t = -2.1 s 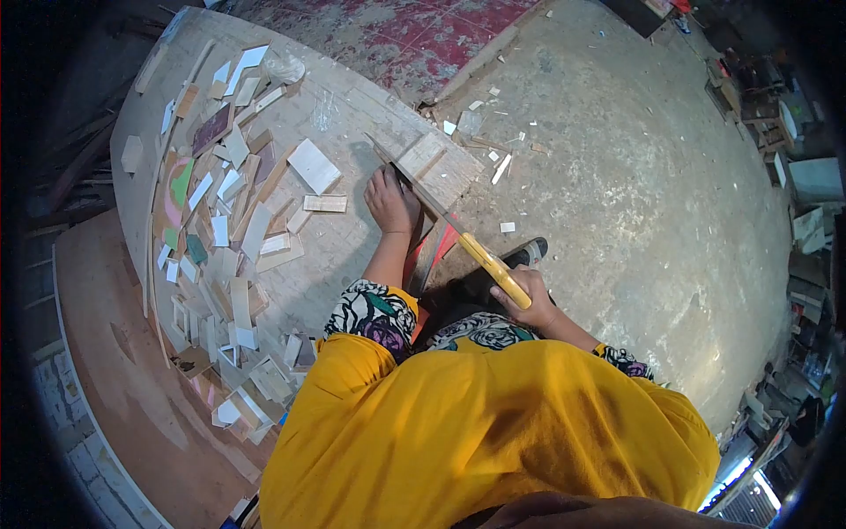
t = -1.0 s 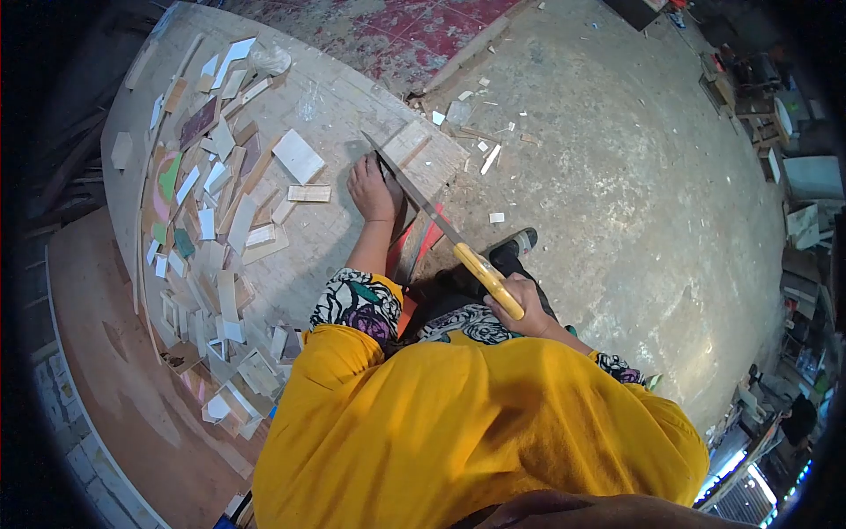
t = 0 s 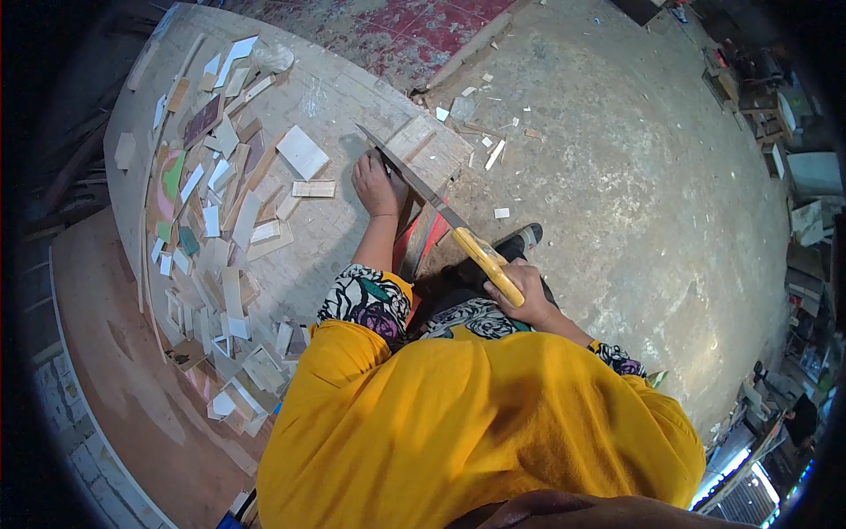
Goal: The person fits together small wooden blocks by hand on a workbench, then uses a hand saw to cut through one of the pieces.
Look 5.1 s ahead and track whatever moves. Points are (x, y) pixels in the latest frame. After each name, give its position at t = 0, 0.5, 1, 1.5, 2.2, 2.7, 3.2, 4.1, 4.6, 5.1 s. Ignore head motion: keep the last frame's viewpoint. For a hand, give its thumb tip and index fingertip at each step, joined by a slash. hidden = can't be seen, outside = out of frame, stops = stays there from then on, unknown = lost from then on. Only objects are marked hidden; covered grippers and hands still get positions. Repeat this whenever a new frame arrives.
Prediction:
hand saw with yellow handle: (459, 231) (459, 234) (453, 222) (470, 235) (469, 232) (437, 208) (425, 198) (433, 201) (434, 188) (420, 180)
small pale wooden block assembly: (410, 138) (409, 138) (411, 139) (424, 150) stops
left hand: (389, 169)/(375, 151) (385, 167)/(375, 151) (386, 165)/(377, 148) (405, 182)/(393, 165) (407, 182)/(393, 160) (405, 180)/(389, 159) (404, 181)/(392, 160) (399, 179)/(389, 163) (404, 177)/(387, 155) (407, 178)/(390, 156)
right hand: (486, 288)/(495, 284) (484, 288)/(492, 286) (482, 280)/(487, 272) (496, 288)/(505, 285) (494, 289)/(501, 287) (463, 262)/(466, 256) (455, 251)/(463, 249) (460, 251)/(470, 250) (461, 242)/(470, 243) (453, 233)/(464, 238)

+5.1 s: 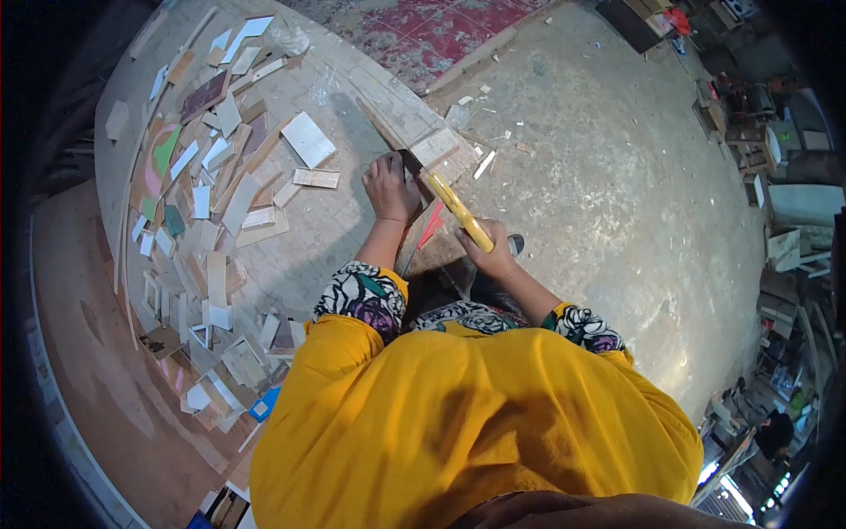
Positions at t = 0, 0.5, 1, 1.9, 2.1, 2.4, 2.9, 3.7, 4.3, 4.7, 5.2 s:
hand saw with yellow handle: (431, 179) (440, 188) (460, 214) (568, 220) (547, 222) (519, 230) (485, 239) (487, 236) (489, 233) (443, 182) (445, 185)
small pale wooden block assembly: (435, 147) (432, 146) (426, 141) (438, 164) (437, 145) (417, 151) (436, 147) stops
left hand: (413, 176)/(400, 153) (410, 175)/(398, 152) (403, 168)/(392, 148) (409, 159)/(426, 136) (416, 166)/(401, 131) (400, 166)/(372, 134) (418, 178)/(402, 159) (413, 173)/(402, 157) (418, 176)/(403, 153) (414, 177)/(404, 156) (430, 184)/(402, 154)
right hand: (458, 233)/(467, 240) (466, 243)/(477, 249) (484, 272)/(489, 270) (574, 280)/(575, 278) (556, 283)/(562, 284) (533, 288)/(540, 292) (509, 295)/(520, 293) (509, 289)/(515, 286) (509, 283)/(511, 282) (470, 238)/(480, 241) (471, 234)/(478, 234)

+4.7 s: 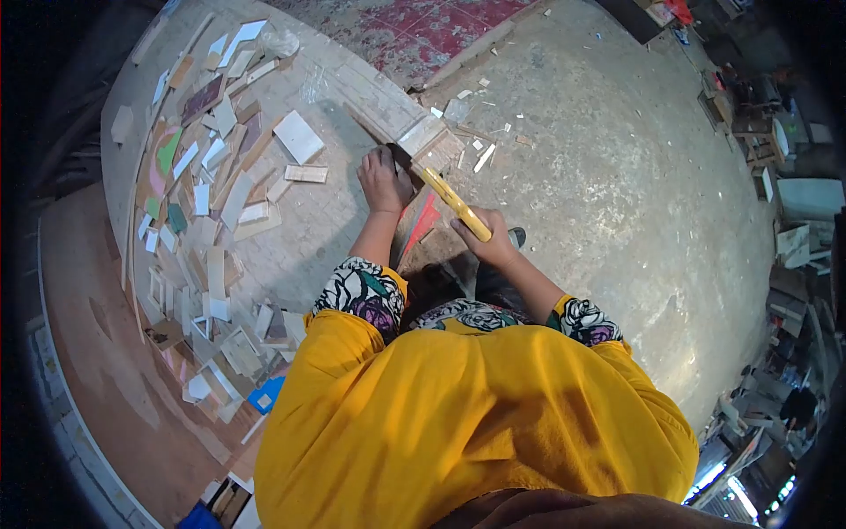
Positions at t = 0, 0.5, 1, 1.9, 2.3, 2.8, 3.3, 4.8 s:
hand saw with yellow handle: (423, 172) (424, 175) (421, 186) (419, 182) (457, 217) (466, 214) (447, 221) (455, 230)
left hand: (400, 169)/(390, 149) (416, 175)/(387, 147) (411, 187)/(384, 151) (400, 173)/(389, 154) (402, 174)/(391, 155) (404, 174)/(393, 155) (405, 173)/(394, 155) (416, 176)/(395, 153)
right hand: (451, 227)/(463, 230) (451, 223)/(460, 223) (444, 240)/(454, 240) (449, 236)/(458, 232) (476, 270)/(485, 272) (490, 266)/(500, 270) (474, 278)/(483, 279) (477, 284)/(485, 280)

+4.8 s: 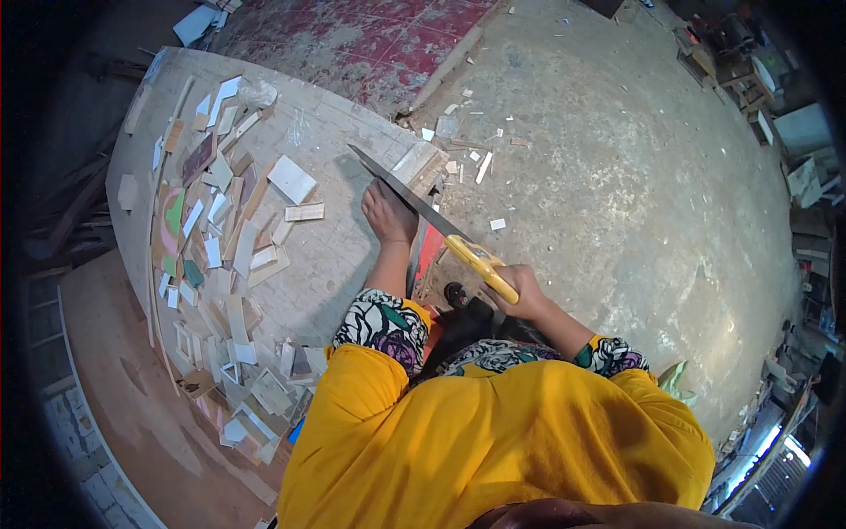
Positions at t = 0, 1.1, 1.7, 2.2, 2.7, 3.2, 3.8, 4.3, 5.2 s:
hand saw with yellow handle: (451, 239) (427, 218) (464, 249) (457, 253) (469, 251) (465, 247) (457, 243) (464, 246) (482, 241)
right hand: (484, 289)/(491, 284) (461, 270)/(467, 262) (491, 303)/(497, 302) (487, 309)/(497, 309) (498, 306)/(507, 303) (496, 301)/(506, 297) (490, 295)/(497, 290) (497, 304)/(510, 308) (514, 288)/(518, 295)

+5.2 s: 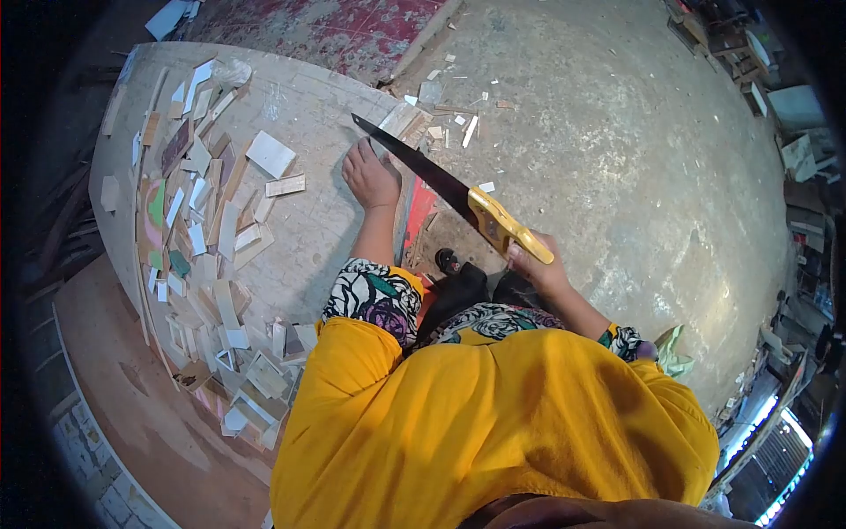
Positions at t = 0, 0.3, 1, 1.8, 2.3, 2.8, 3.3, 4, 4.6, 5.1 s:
hand saw with yellow handle: (472, 201) (464, 201) (452, 214) (455, 218) (436, 191) (458, 220) (446, 200) (449, 207) (470, 194) (460, 212)
right hand: (508, 249)/(512, 256) (498, 261)/(511, 262) (486, 268)/(493, 261) (485, 269)/(493, 263) (469, 245)/(477, 239) (487, 273)/(493, 268) (497, 262)/(503, 235) (492, 270)/(486, 249) (512, 248)/(512, 226) (504, 267)/(497, 250)

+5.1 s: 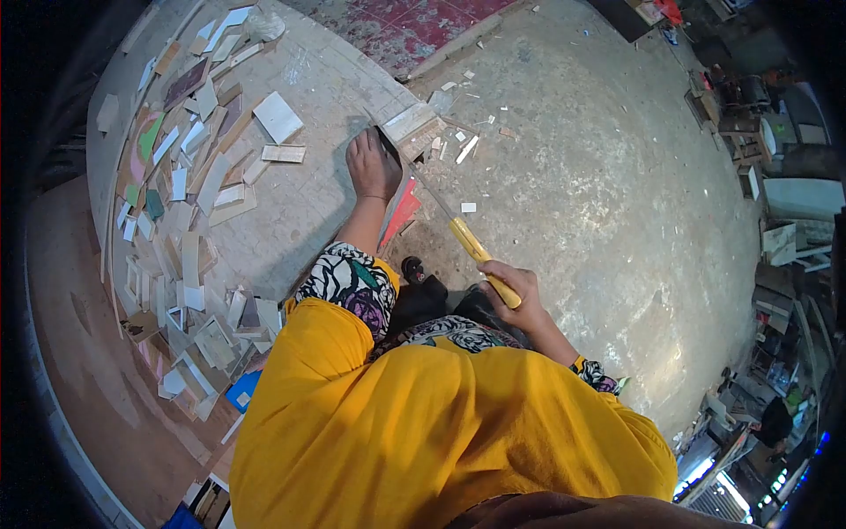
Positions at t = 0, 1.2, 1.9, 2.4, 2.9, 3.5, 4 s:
hand saw with yellow handle: (455, 222) (391, 161) (425, 179) (425, 186) (401, 149) (416, 165) (400, 146)
right hand: (484, 285)/(482, 267) (412, 222)/(422, 215) (446, 239)/(453, 241) (453, 243)/(464, 245) (426, 203)/(437, 206) (437, 224)/(448, 226) (422, 204)/(430, 206)

